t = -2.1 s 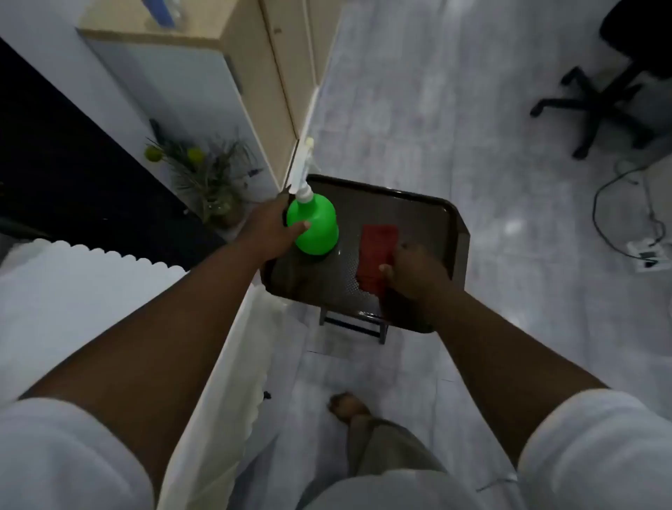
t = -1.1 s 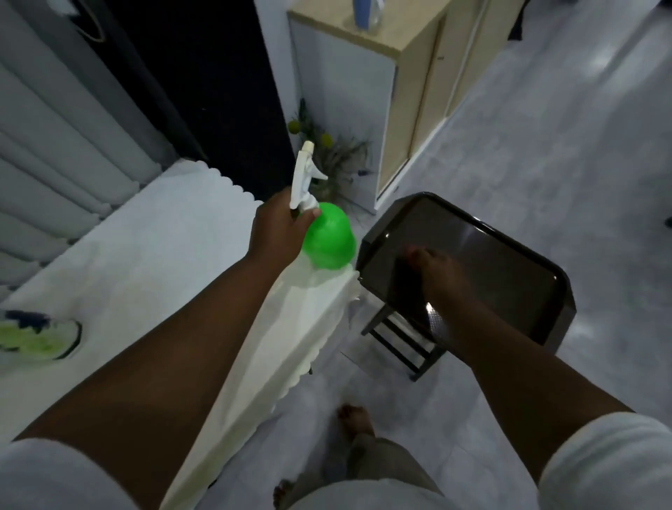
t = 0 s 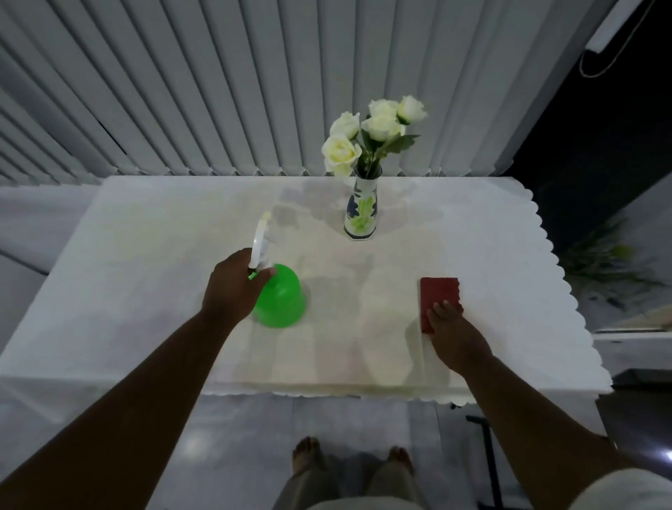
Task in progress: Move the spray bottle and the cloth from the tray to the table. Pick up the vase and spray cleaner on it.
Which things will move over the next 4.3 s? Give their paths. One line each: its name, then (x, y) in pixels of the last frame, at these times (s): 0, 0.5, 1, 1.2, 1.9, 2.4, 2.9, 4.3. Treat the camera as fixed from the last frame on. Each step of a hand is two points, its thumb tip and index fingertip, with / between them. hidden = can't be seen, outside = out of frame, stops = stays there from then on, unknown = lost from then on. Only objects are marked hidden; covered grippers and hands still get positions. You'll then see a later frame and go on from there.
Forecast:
green spray bottle: (277, 290) (279, 299) (368, 307) (404, 300) (415, 300) (419, 309) (424, 362) (429, 346)
painted vase with white roses: (362, 204) (362, 204) (362, 204) (362, 204) (361, 207) (353, 206) stops
left hand: (270, 270)/(262, 264) (279, 282)/(267, 280) (381, 287)/(372, 271) (375, 240)/(359, 230) (377, 189)/(363, 176) (371, 161)/(356, 151) (362, 161)/(347, 147) (345, 173)/(343, 150)
right hand: (439, 343)/(444, 332) (397, 324)/(407, 302) (367, 284)/(391, 241) (405, 270)/(431, 235) (414, 263)/(415, 237) (406, 253)/(401, 241) (408, 300)/(408, 303) (415, 283)/(404, 272)

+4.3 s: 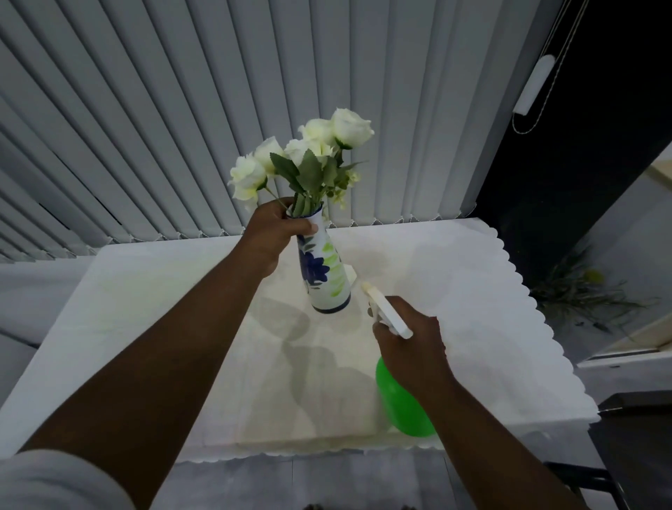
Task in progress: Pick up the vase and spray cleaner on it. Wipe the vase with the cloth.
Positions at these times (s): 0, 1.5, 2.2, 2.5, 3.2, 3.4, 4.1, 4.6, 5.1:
green spray bottle: (401, 387) (390, 334) (384, 320) (376, 315) (221, 321) (194, 327) (194, 325) (217, 308) (217, 308)
painted vase with white roses: (321, 263) (333, 250) (339, 255) (339, 254) (334, 256) (334, 256) (334, 256) (334, 256) (340, 256)
left hand: (314, 233)/(312, 213) (340, 240)/(330, 220) (344, 246)/(336, 226) (338, 255)/(326, 233) (284, 357)/(262, 314) (255, 357)/(232, 315) (232, 362)/(207, 323) (317, 354)/(297, 329) (352, 240)/(335, 230)
right hand: (384, 327)/(372, 317) (389, 327)/(388, 307) (386, 324)/(388, 304) (380, 316)/(382, 300) (221, 302)/(253, 281) (200, 320)/(229, 289) (218, 320)/(232, 278) (395, 347)/(403, 342) (404, 359)/(426, 347)

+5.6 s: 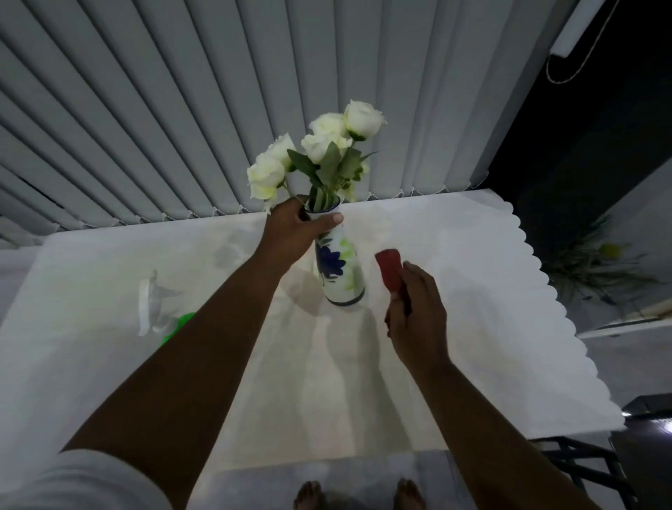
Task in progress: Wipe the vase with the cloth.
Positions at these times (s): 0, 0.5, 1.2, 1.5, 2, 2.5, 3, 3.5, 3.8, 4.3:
red folded cloth: (392, 276) (344, 296) (371, 312) (391, 281) (388, 285) (387, 282) (371, 296) (382, 299) (385, 299) (383, 289)
painted vase with white roses: (336, 258) (333, 268) (343, 297) (356, 309) (357, 300) (351, 308) (335, 292) (336, 300) (343, 290) (346, 309)
left hand: (342, 215)/(330, 207) (347, 226)/(339, 216) (365, 243)/(347, 215) (376, 257)/(362, 221) (404, 230)/(364, 229) (378, 229)/(372, 223) (355, 194)/(327, 213) (341, 211)/(342, 213) (365, 216)/(342, 219) (364, 227)/(351, 219)
right hand: (399, 290)/(400, 269) (333, 337)/(340, 299) (325, 367)/(378, 299) (320, 345)/(386, 247) (322, 336)/(398, 259) (309, 357)/(363, 248) (307, 353)/(382, 275) (307, 384)/(350, 278) (306, 361)/(375, 263) (303, 352)/(346, 254)

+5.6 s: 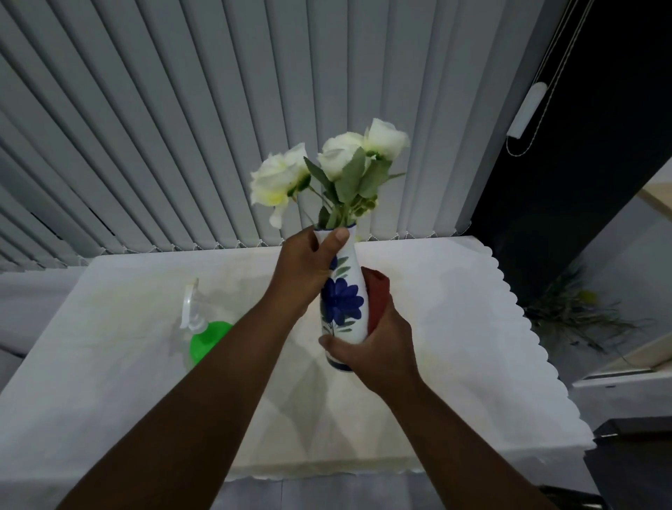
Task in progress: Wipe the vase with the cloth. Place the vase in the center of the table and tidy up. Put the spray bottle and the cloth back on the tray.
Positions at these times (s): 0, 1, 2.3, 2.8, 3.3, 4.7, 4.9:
green spray bottle: (207, 339) (207, 339) (207, 339) (207, 339) (207, 339) (218, 346) (224, 348)
red folded cloth: (377, 297) (378, 321) (401, 374) (401, 374) (401, 374) (397, 371) (403, 363)
painted vase with white roses: (342, 294) (337, 270) (329, 262) (332, 267) stops
left hand: (345, 225)/(344, 243) (341, 220)/(334, 218) (328, 279)/(323, 263) (329, 282)/(323, 267) (331, 283)/(325, 271) (217, 340)/(197, 331) (215, 335)/(202, 333)
right hand: (314, 340)/(357, 272) (364, 318)/(360, 306) (321, 283)/(332, 260) (329, 292)/(335, 266) (327, 294)/(335, 265) (411, 384)/(405, 368) (415, 377)/(412, 359)

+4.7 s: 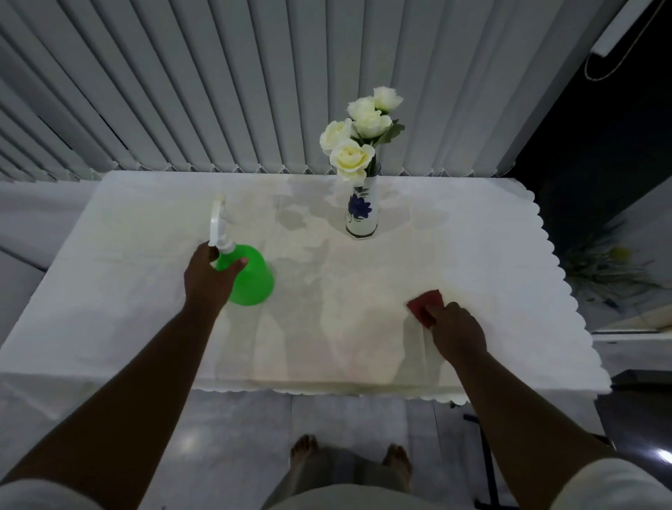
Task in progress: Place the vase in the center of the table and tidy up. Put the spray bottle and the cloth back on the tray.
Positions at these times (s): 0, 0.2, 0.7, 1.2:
green spray bottle: (243, 270) (248, 273) (405, 280) outside
red folded cloth: (426, 308) (435, 300) (588, 348) outside
left hand: (244, 262)/(223, 252) (242, 257)/(228, 255) (425, 264)/(419, 247) outside
right hand: (437, 322)/(432, 307) (443, 315)/(440, 298) (577, 348)/(591, 330) outside

